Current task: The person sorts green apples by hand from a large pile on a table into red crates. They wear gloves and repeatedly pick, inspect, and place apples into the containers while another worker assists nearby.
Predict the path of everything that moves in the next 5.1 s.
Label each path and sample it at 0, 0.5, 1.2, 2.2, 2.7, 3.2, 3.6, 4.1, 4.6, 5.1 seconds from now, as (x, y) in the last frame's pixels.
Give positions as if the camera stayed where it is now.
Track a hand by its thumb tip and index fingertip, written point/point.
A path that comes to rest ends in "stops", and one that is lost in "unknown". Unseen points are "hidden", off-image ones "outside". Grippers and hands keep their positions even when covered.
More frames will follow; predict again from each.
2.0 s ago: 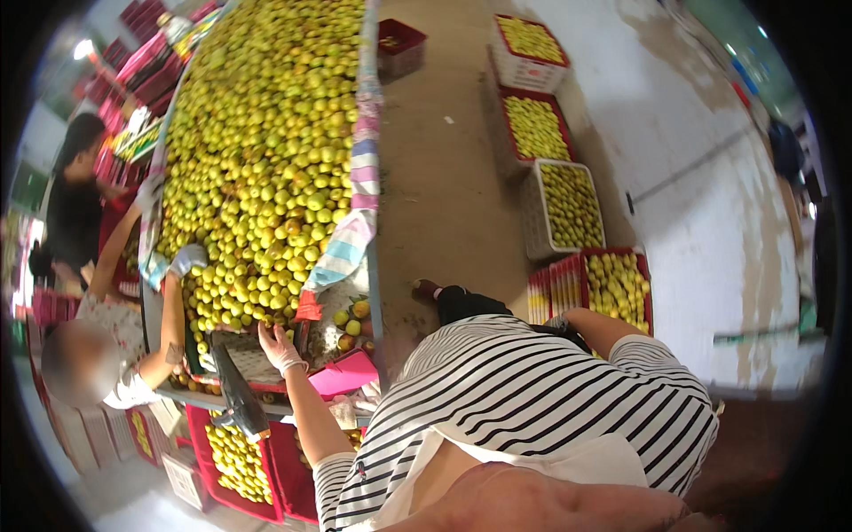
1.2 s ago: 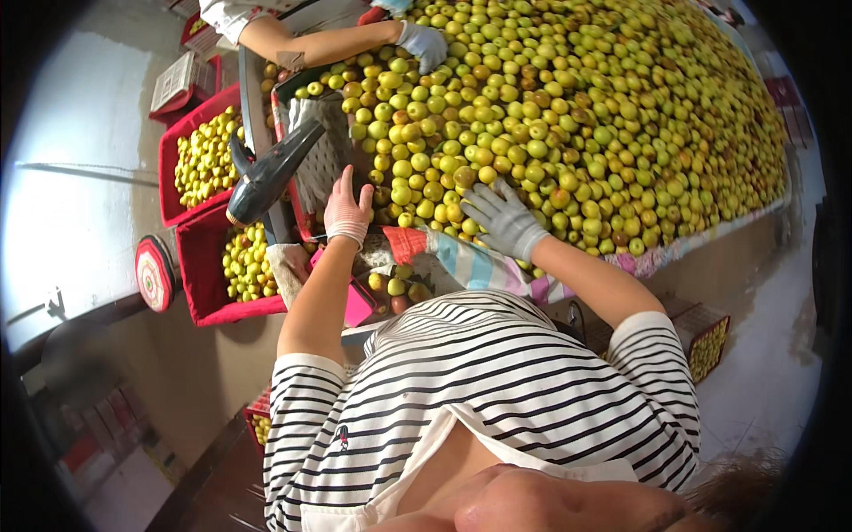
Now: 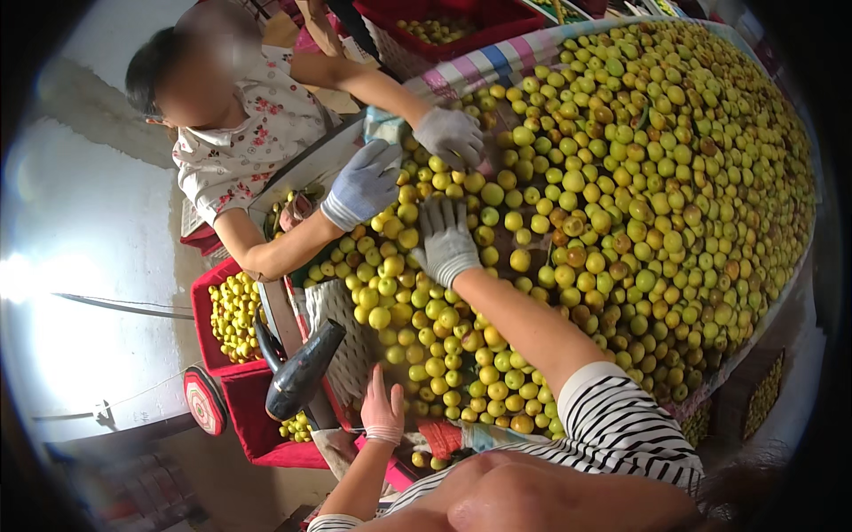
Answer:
right hand: (414, 249)/(427, 204) (356, 313)/(347, 286) (433, 200)/(445, 163) (478, 375)/(465, 339) (482, 401)/(472, 352) (401, 358)/(390, 337) (482, 277)/(485, 267) (429, 414)/(406, 387) (496, 412)/(480, 397) (410, 384)/(391, 362)

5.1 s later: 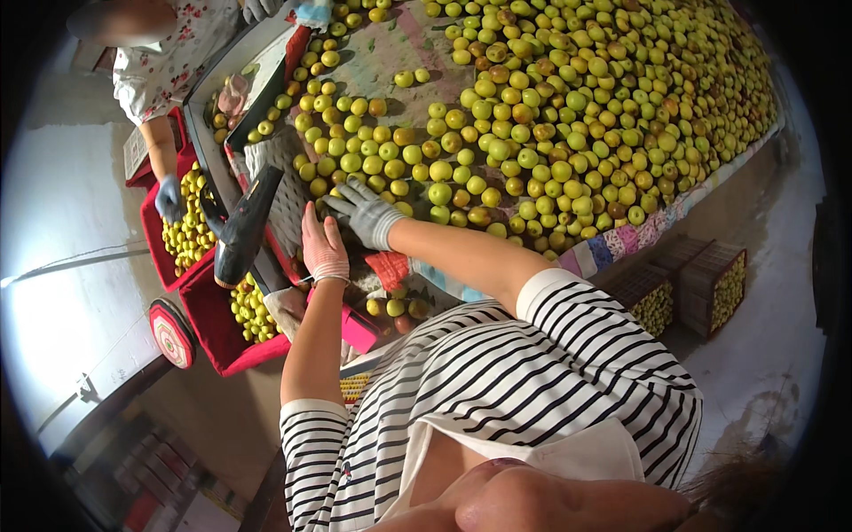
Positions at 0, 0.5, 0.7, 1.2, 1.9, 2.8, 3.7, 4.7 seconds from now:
small yellow-green apple: hidden hidden hidden (329, 232) hidden (369, 221) (269, 318) (155, 265)
left hand: (329, 217)/(309, 203) (341, 218)/(321, 205) (341, 219)/(321, 206) (340, 223)/(328, 217) (420, 240)/(390, 236) (383, 221)/(370, 213) (257, 324)/(264, 316) (178, 283)/(183, 258)
right hand: (354, 230)/(331, 211) (512, 87)/(519, 63) (461, 94)/(461, 63) (348, 171)/(345, 141) (587, 219)/(584, 161) (525, 182)/(538, 132) (509, 176)/(500, 156) (537, 216)/(525, 185)

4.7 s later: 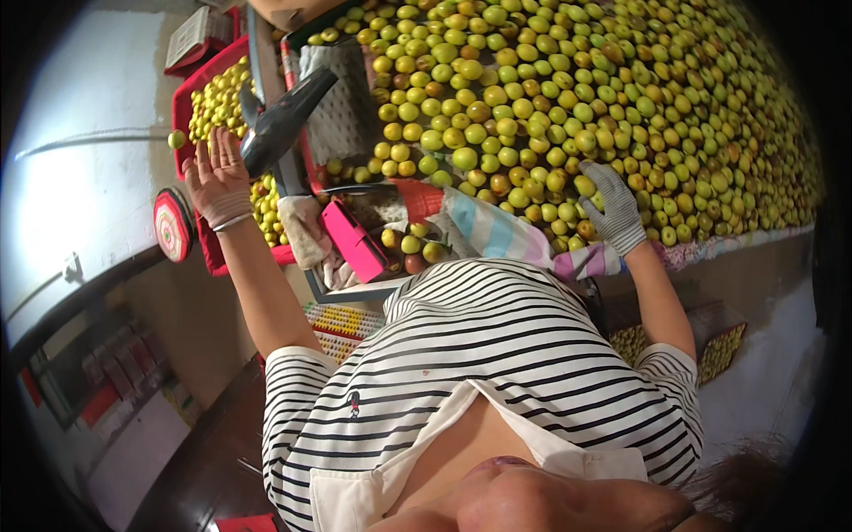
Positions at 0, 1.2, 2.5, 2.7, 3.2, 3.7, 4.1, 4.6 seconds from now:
small yellow-green apple: hidden hidden hidden hidden (423, 158) (372, 155) (371, 155) hidden
small green apple with brown patches: hidden hidden hidden hidden hidden (613, 135) (601, 135) (503, 141)
left hand: (195, 161)/(208, 137) (388, 132)/(361, 117) (402, 135)/(379, 116) (396, 135)/(374, 116) (427, 156)/(426, 139) (384, 148)/(380, 144) (384, 148)/(380, 142) (498, 160)/(487, 131)
right hand: (579, 202)/(578, 168) (420, 148)/(399, 117) (439, 70)/(438, 65) (424, 105)/(425, 98) (484, 162)/(486, 136) (608, 146)/(629, 122) (590, 131)/(601, 118) (515, 137)/(501, 123)

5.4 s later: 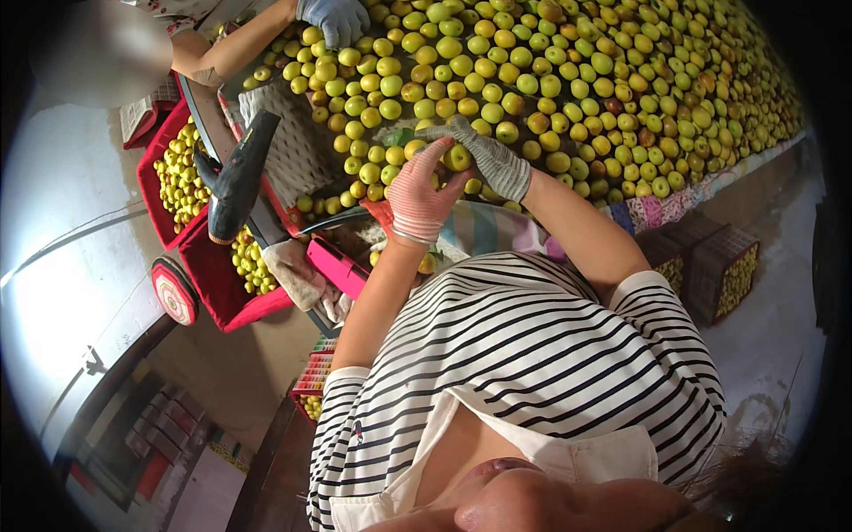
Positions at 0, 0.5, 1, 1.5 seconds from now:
small green apple with brown patches: (457, 157) (334, 166) stops
left hand: (465, 174)/(446, 140) (346, 165)/(332, 156) (349, 169)/(328, 152) (342, 161)/(329, 156)
right hand: (453, 122)/(427, 137) (547, 25)/outside (402, 76)/(415, 38) (453, 124)/(443, 109)

